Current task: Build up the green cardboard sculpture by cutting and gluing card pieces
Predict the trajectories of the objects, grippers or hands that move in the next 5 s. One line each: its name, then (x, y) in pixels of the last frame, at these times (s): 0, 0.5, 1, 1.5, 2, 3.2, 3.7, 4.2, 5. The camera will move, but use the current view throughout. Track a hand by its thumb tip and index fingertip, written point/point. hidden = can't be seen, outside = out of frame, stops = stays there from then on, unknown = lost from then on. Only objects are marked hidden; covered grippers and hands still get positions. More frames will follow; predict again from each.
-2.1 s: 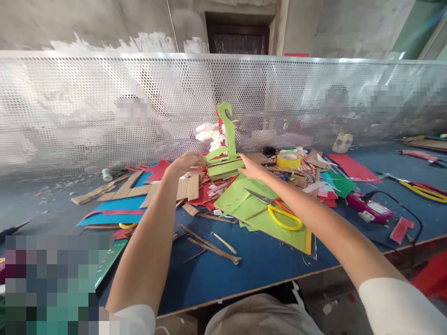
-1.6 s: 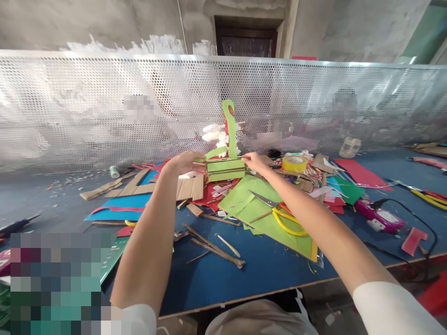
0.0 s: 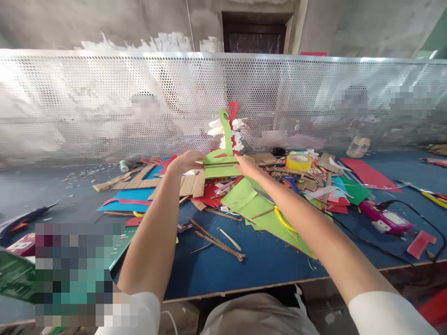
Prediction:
yellow-handled scissors: (281, 214) (281, 214) (286, 213) (289, 208) (274, 189) (270, 187) (273, 194) (283, 197) (286, 213)
small green paper strip: (215, 154) (228, 159) (243, 166) (242, 166) (242, 153) (249, 159) (245, 166) (238, 163) (249, 181)
right hand: (235, 166)/(234, 157) (250, 174)/(246, 166) (277, 217)/(273, 204) (287, 209)/(281, 199) (270, 198)/(268, 190) (261, 192)/(262, 191) (263, 199)/(262, 197) (277, 205)/(277, 200) (250, 184)/(251, 178)

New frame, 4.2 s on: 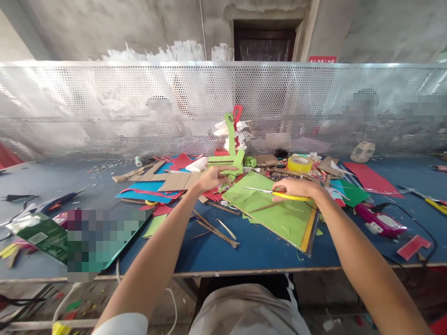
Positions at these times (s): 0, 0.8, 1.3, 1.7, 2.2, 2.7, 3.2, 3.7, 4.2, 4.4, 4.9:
yellow-handled scissors: (278, 194) (279, 207) stops
small green paper strip: (238, 161) (247, 177) (245, 173) (248, 175) (249, 175) (251, 177) stops
left hand: (232, 182)/(236, 173) (240, 184)/(239, 183) (235, 177)/(234, 177) (242, 181)/(237, 173) (245, 180)/(239, 176) (248, 179)/(243, 180) (251, 177)/(244, 180) (254, 179)/(248, 183) (253, 174)/(248, 179) stops
right hand: (272, 201)/(274, 197) (248, 180)/(250, 175) (249, 176)/(252, 178) (252, 179)/(253, 181) (251, 178)/(253, 180) (253, 180)/(253, 182) (253, 179)/(254, 178) (250, 184)/(251, 184) (252, 179)/(253, 179) stops

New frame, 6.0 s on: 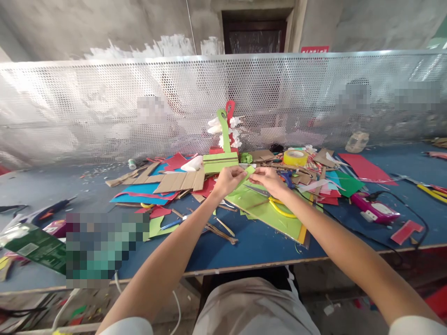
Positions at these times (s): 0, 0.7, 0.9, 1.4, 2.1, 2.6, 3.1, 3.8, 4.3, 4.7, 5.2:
green cardboard swan sculpture: (223, 149) (223, 149) (223, 149) (223, 149) (223, 149) (223, 149) (223, 149) (223, 149) (223, 149) (222, 151) (239, 151)
small green paper strip: (249, 171) (249, 170) (249, 171) (249, 170) (247, 171) (248, 171) (249, 169) (250, 173) (207, 159) (217, 161) (233, 162)
left hand: (251, 173)/(245, 177) (249, 173)/(246, 177) (248, 173)/(246, 176) (249, 173)/(247, 177) (249, 171)/(245, 176) (251, 172)/(246, 177) (251, 172)/(244, 177) (246, 175)/(245, 174) (208, 165)/(208, 164) (218, 185)/(222, 186) (237, 173)/(239, 167)
right hand: (247, 177)/(251, 175) (246, 177)/(251, 176) (247, 178)/(252, 176) (247, 177)/(252, 176) (248, 175)/(253, 174) (246, 174)/(251, 176) (246, 175)/(251, 175) (251, 177)/(250, 174) (232, 147)/(234, 144) (221, 148)/(225, 147) (239, 156)/(245, 154)

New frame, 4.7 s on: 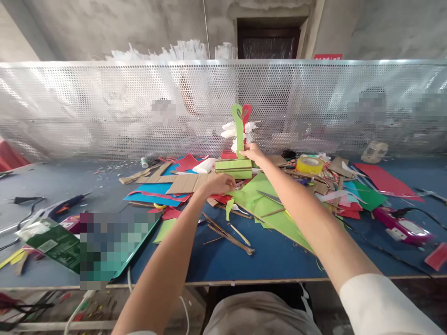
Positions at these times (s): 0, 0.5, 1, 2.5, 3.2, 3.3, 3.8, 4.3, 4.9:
green cardboard swan sculpture: (237, 154) (261, 157) (264, 165) (269, 167) (269, 168) (266, 172) (270, 168) stops
small green paper strip: (232, 165) (250, 168) hidden (257, 173) stops
left hand: (231, 189)/(235, 190) (254, 179)/(255, 172) (262, 183)/(260, 185) (258, 191)/(262, 185) stops
right hand: (235, 152)/(239, 150) (258, 162)/(263, 160) (265, 173)/(267, 172) (268, 174)/(269, 173) (267, 176)/(268, 175) stops

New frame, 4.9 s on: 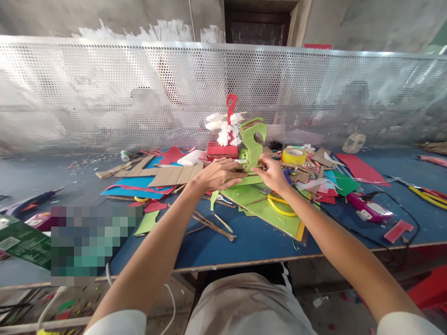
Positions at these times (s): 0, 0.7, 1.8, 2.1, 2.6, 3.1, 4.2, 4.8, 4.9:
green cardboard swan sculpture: (249, 159) (250, 159) (249, 158) (249, 158) (250, 157) (251, 157) (259, 152) stops
small green paper strip: (242, 163) (242, 163) (241, 162) (241, 162) (241, 163) (238, 166) hidden (214, 183) (220, 178)
left hand: (241, 182)/(248, 175) (242, 181)/(247, 175) (241, 181)/(246, 176) (240, 181)/(244, 176) (237, 178)/(238, 177) (233, 174)/(236, 175) (206, 148)/(207, 150) (217, 186)/(217, 183) (217, 180)/(217, 179)
right hand: (249, 167)/(252, 167) (249, 167)/(252, 167) (249, 167)/(252, 166) (249, 167)/(253, 166) (250, 166)/(254, 166) (252, 165)/(251, 163) (260, 158)/(261, 155) stops

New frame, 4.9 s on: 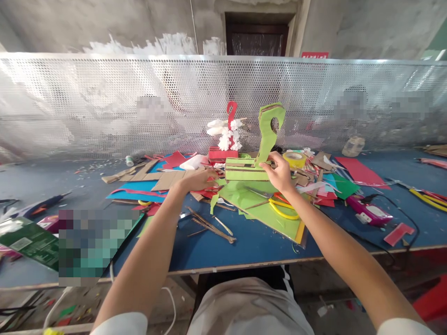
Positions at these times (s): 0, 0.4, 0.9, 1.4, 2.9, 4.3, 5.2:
green cardboard swan sculpture: (258, 156) (253, 160) (251, 162) (253, 162) (260, 155) (227, 149) (227, 149)
yellow-handled scissors: (277, 204) (277, 204) (277, 204) (277, 204) (277, 204) (277, 204) (276, 189)
small green paper strip: (221, 182) (224, 172) (238, 171) (241, 169) (234, 162) hidden (229, 166)
left hand: (218, 184)/(218, 183) (221, 172)/(220, 173) (228, 170)/(235, 173) (235, 175)/(238, 174) (227, 159)/(222, 159) unknown
right hand: (259, 162)/(261, 160) (255, 165)/(259, 165) (253, 167)/(256, 168) (254, 167)/(257, 167) (258, 157)/(260, 157) (249, 152)/(250, 147) (277, 194)/(272, 184)

